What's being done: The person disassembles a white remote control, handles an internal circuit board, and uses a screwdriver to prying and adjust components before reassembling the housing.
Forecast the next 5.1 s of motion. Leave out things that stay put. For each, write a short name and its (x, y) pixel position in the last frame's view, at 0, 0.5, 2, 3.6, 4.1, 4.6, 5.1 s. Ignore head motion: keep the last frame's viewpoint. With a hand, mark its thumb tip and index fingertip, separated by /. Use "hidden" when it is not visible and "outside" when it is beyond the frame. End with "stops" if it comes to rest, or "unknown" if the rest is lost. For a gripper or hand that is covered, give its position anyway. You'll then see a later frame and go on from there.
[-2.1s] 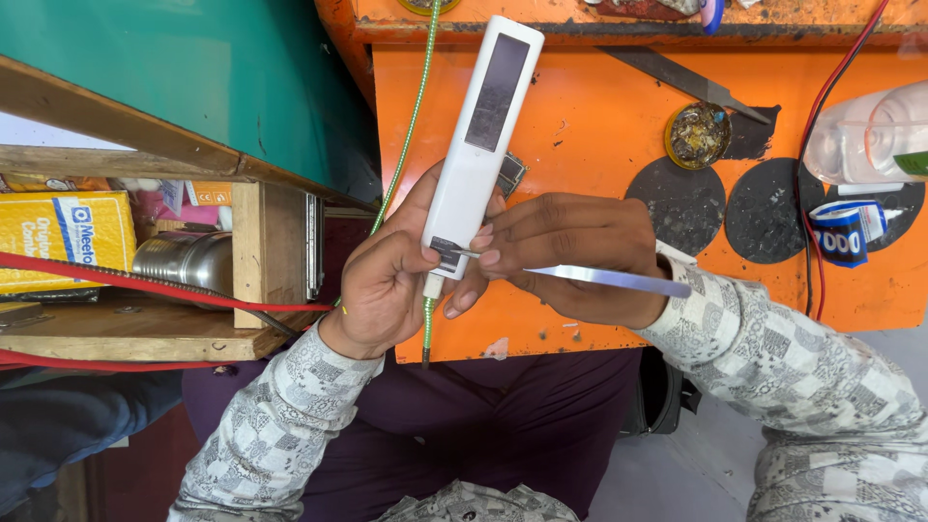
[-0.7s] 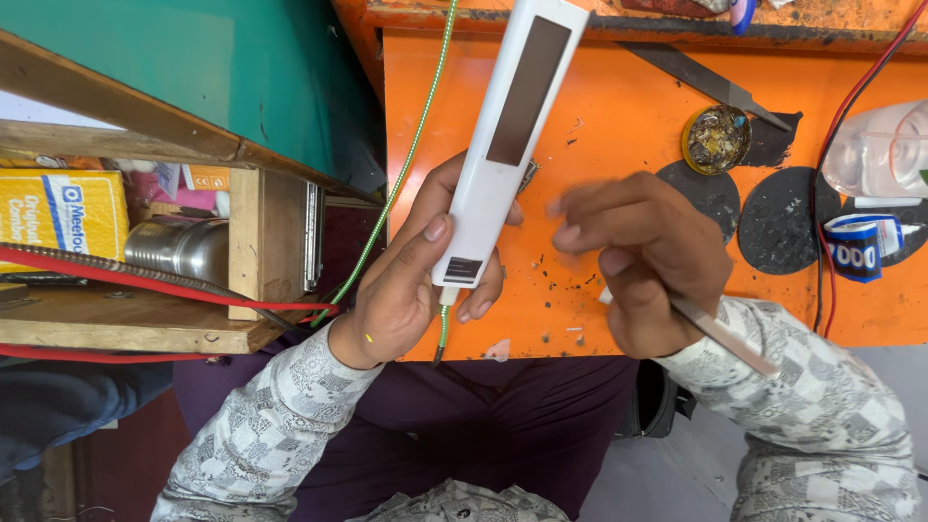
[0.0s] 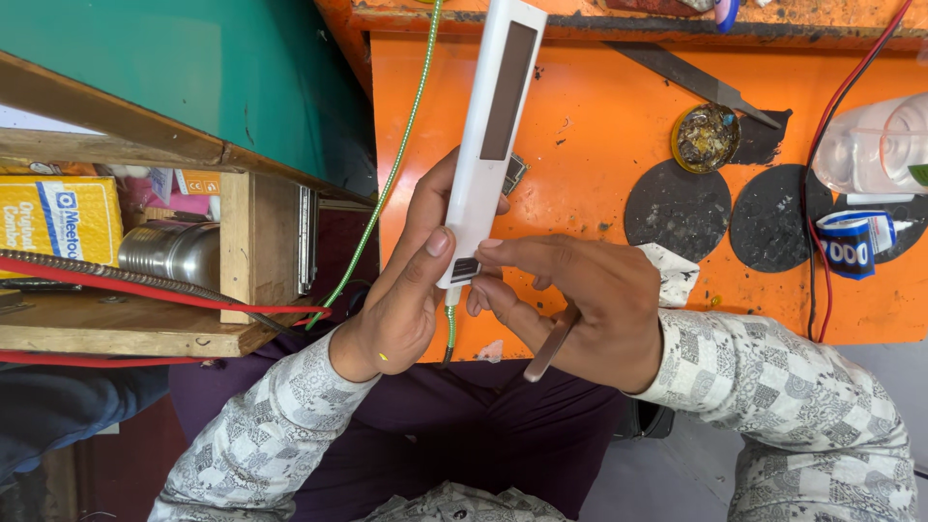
white remote control: (490, 142) (531, 164) (507, 157) (461, 155) (445, 176) (446, 173) (428, 165)
metal tweezers: (557, 336) (552, 341) (525, 376) hidden (621, 120) stops
small black label sticker: (465, 270) (465, 296) (460, 298) hidden hidden hidden hidden
wooden tool drawer: hidden hidden hidden hidden (449, 378) (449, 378) (587, 356)
green braided charging cable: (451, 328) (445, 339) (442, 334) (431, 339) (416, 346) (416, 332) (400, 321)
left hand: (438, 232)/(478, 151) (465, 243)/(508, 175) (455, 216)/(501, 168) (427, 217)/(463, 159) (412, 222)/(447, 167) (403, 205)/(455, 157) (383, 195)/(438, 149)
right hand: (481, 290)/(493, 243) (483, 313)/(517, 291) (474, 312)/(525, 321) unknown

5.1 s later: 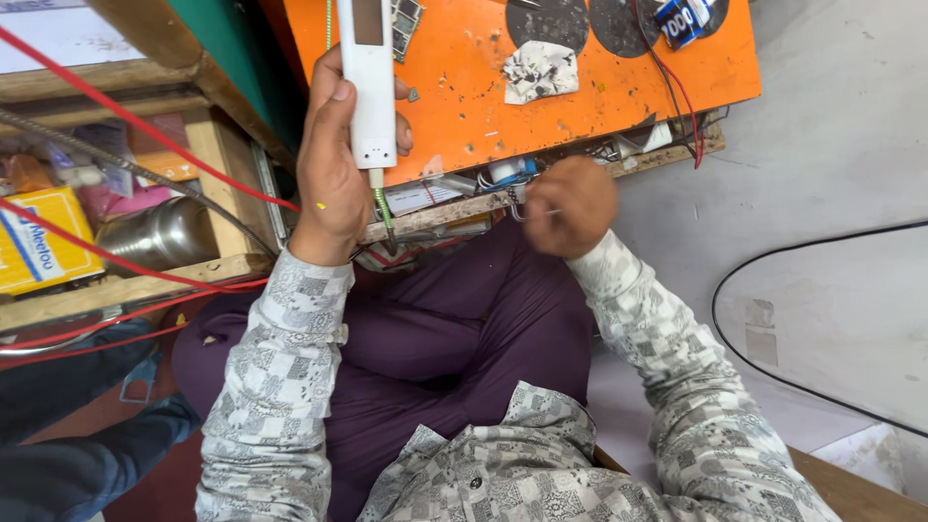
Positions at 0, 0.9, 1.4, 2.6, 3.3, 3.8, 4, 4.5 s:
white remote control: (368, 58) (365, 78) (362, 106) (390, 102) (390, 92) (396, 65) (411, 50) (429, 77)
wooden tool drawer: (536, 186) (546, 223) (549, 219) (553, 200) stops
green braided charging cable: (383, 207) (383, 227) (388, 231) (399, 222) (400, 222) (399, 221) (410, 218) (463, 230)
left hand: (340, 85)/(371, 50) (324, 104)/(365, 91) (329, 116)/(361, 109) (358, 93)/(391, 75) (356, 87)/(390, 70) (359, 99)/(395, 54) (399, 110)/(400, 38) (475, 149)/(405, 43)
right hand: (529, 180)/(535, 175) (526, 269)/(538, 242) (533, 286)/(552, 254) (448, 238)/(443, 220) (420, 267)/(414, 257) (414, 269)/(419, 261) (421, 259)/(423, 254) (425, 260)/(394, 250)

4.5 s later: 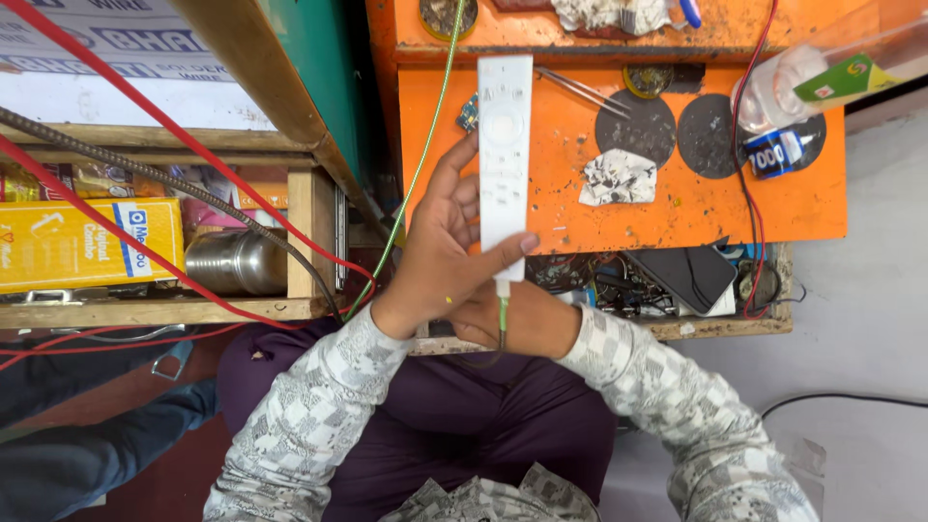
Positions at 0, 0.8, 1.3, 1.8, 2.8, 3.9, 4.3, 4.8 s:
white remote control: (503, 168) (422, 159) (432, 183) (460, 181) (434, 176) (471, 202) (472, 206) (439, 173)
green-handled screwdriver: hidden hidden hidden hidden (544, 174) (558, 185) (540, 209) (658, 147)
green braided charging cable: (503, 316) (431, 317) (430, 320) (456, 321) (475, 301) (461, 310) (459, 310) (498, 299)
left hand: (532, 243)/(487, 133) (447, 236)/(437, 125) (443, 236)/(451, 130) (456, 234)/(489, 150) (485, 182)/(489, 186) (512, 226)/(513, 231) (513, 228)/(512, 233) (421, 161)/(476, 171)
right hand: (459, 322)/(432, 307) (484, 292)/(472, 279) (474, 302)/(473, 284) (484, 309)/(495, 298) (526, 198)/(532, 177) (571, 177)/(552, 167) (552, 216)/(554, 186) (670, 146)/(737, 95)

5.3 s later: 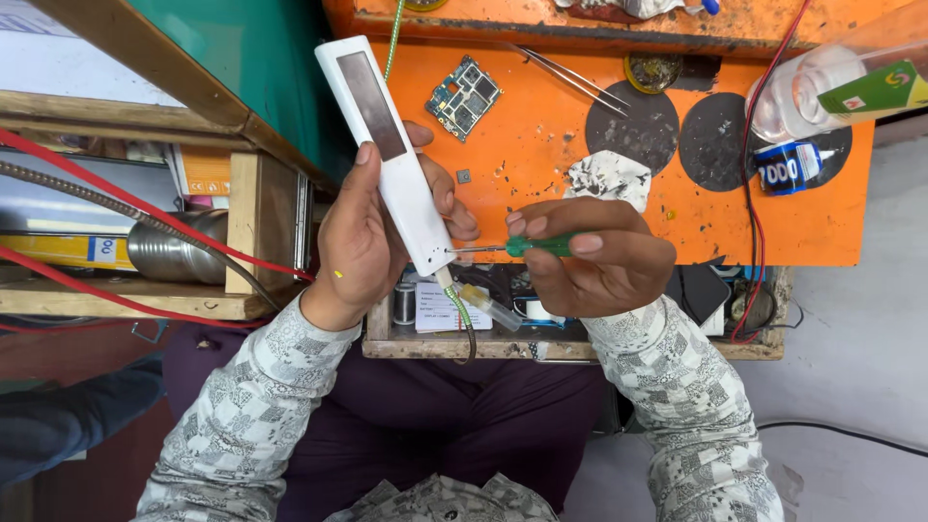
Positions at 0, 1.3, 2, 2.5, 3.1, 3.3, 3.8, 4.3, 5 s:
white remote control: (390, 160) (416, 138) (436, 84) (421, 80) stops
green-handled screwdriver: (522, 246) (518, 236) (501, 211) (528, 196) (513, 211) (517, 209) stops
green braided charging cable: (460, 307) (444, 299) (437, 253) stops
left hand: (356, 148)/(430, 136) (405, 132)/(441, 95) (410, 80)/(458, 93) (391, 78)/(440, 35) stops
right hand: (531, 247)/(578, 229) (531, 257)/(532, 233) (495, 223)/(495, 207) (519, 195)/(526, 167) (496, 226)/(518, 208) (504, 214)/(533, 205) (505, 228)/(520, 195) (511, 224)/(519, 209) (504, 230)/(521, 197)

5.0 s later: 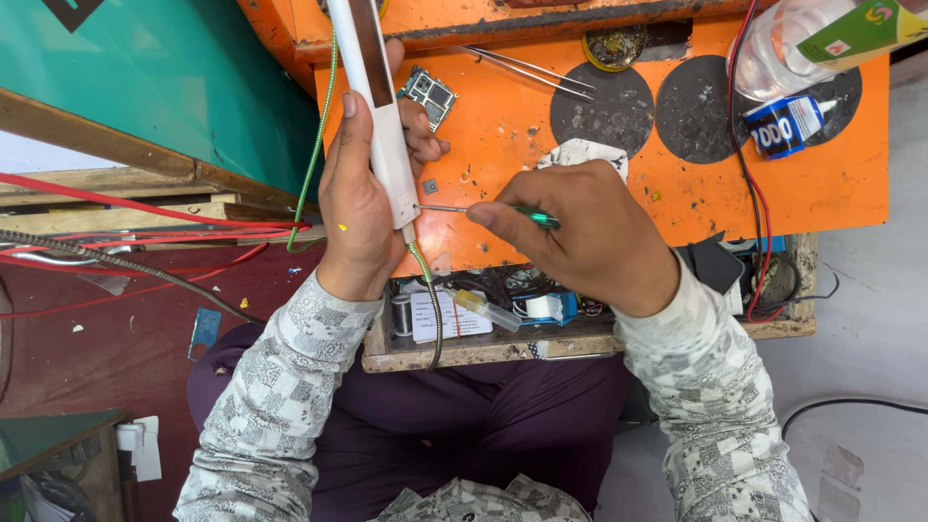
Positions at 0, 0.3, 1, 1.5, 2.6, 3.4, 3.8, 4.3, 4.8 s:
green-handled screwdriver: (493, 212) (494, 202) (497, 210) (489, 215) (488, 222) (464, 244) (463, 233) (478, 232) (484, 217)
left hand: (339, 100)/(389, 50) (339, 100)/(387, 47) (344, 101)/(386, 45) (344, 102)/(386, 45) (348, 108)/(397, 59) stops
right hand: (476, 233)/(490, 197) (476, 222)/(476, 175) (478, 230)/(483, 203) (469, 230)/(486, 209) (465, 238)/(496, 226) (467, 270)/(475, 241) (450, 263)/(457, 217) (452, 262)/(485, 220) (474, 246)/(490, 197)

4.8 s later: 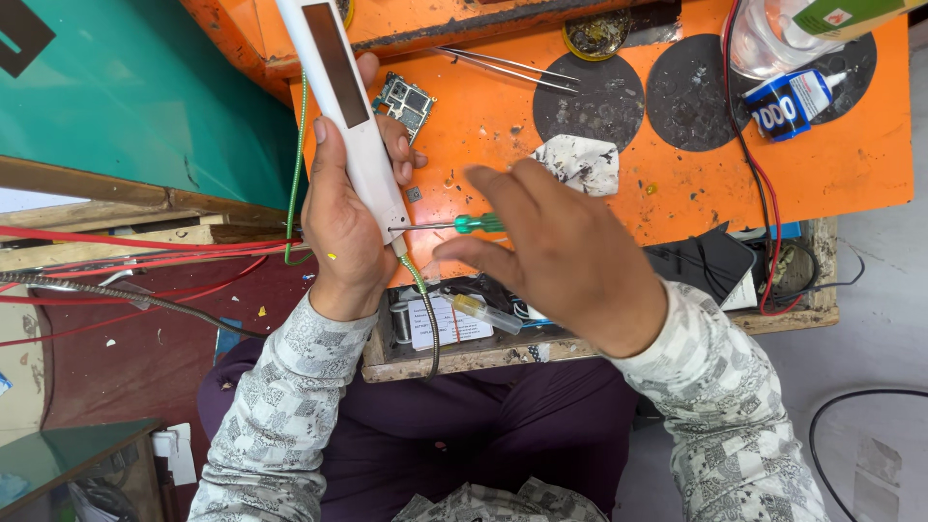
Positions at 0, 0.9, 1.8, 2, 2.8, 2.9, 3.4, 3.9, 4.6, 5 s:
white remote control: (351, 119) (351, 119) (349, 121) (351, 121) (413, 93) (441, 75) (456, 71) (380, 59) (289, 152) (292, 186)
green-handled screwdriver: (465, 223) (461, 234) (470, 221) (462, 236) (522, 180) (539, 154) (546, 156) (559, 108) (491, 241) (473, 245)
green braided charging cable: (415, 276) (415, 274) (416, 273) (417, 272) (444, 262) (452, 249) (460, 246) (439, 231) (373, 329) (367, 340)
left hand: (312, 122)/(367, 68) (312, 123)/(362, 68) (312, 123)/(361, 67) (313, 123)/(360, 68) (455, 99)/(394, 41) (486, 82)/(424, 20) (504, 70)/outside (386, 34)/outside (245, 156)/(302, 110) (259, 195)/(312, 140)
right hand: (457, 254)/(470, 203) (460, 272)/(453, 220) (462, 248)/(466, 209) (455, 259)/(447, 226) (512, 178)/(518, 162) (519, 168)/(525, 154) (520, 159)/(527, 144) (548, 116)/(541, 96) (459, 269)/(459, 251) (463, 253)/(453, 241)

